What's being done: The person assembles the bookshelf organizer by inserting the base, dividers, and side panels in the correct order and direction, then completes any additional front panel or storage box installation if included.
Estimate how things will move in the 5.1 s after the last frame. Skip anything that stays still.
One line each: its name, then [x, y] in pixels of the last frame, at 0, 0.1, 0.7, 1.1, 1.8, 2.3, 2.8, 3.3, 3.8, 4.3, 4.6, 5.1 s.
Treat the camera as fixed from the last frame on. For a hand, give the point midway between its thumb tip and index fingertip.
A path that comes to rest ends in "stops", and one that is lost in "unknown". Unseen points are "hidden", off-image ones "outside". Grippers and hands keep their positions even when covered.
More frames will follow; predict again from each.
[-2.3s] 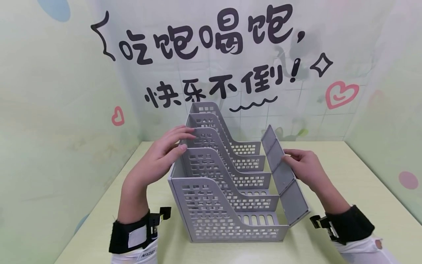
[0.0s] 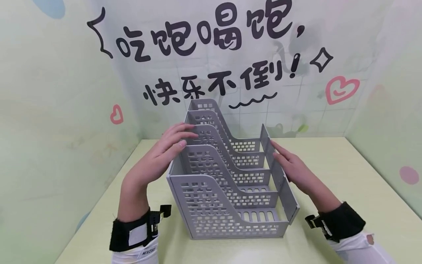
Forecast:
long gray front panel: [278, 173] [278, 173] [278, 174] [277, 173] [281, 173] [286, 172] [283, 174] [282, 174] [286, 170] [290, 165] [285, 172] [283, 171]
right hand: [266, 145] [265, 148] [263, 161] [266, 158] [267, 162] [271, 158] [269, 163] [267, 164] [271, 155] [275, 154] [272, 161] [270, 163]

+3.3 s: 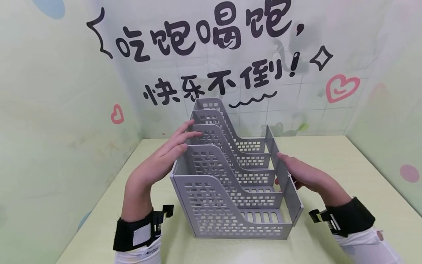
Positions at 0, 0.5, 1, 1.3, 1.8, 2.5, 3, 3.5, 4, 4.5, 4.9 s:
long gray front panel: [282, 173] [287, 168] [290, 164] [285, 170] [283, 170] [283, 172] [283, 173] [283, 173] [283, 173] [279, 181] [279, 180]
right hand: [268, 163] [272, 154] [275, 153] [272, 160] [271, 162] [270, 164] [270, 163] [270, 163] [272, 165] [271, 172] [270, 176]

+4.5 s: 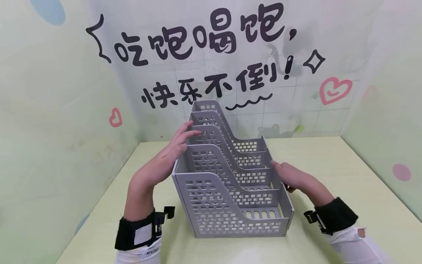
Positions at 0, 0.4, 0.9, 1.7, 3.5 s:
gray perforated file organizer: [227, 180] [227, 179] [227, 181] [227, 180] [245, 153]
long gray front panel: [276, 180] [276, 179] [275, 180] [274, 182] [243, 203]
left hand: [188, 139] [189, 138] [187, 140] [188, 139] [205, 168]
right hand: [268, 171] [267, 175] [262, 149] [250, 145] [249, 199]

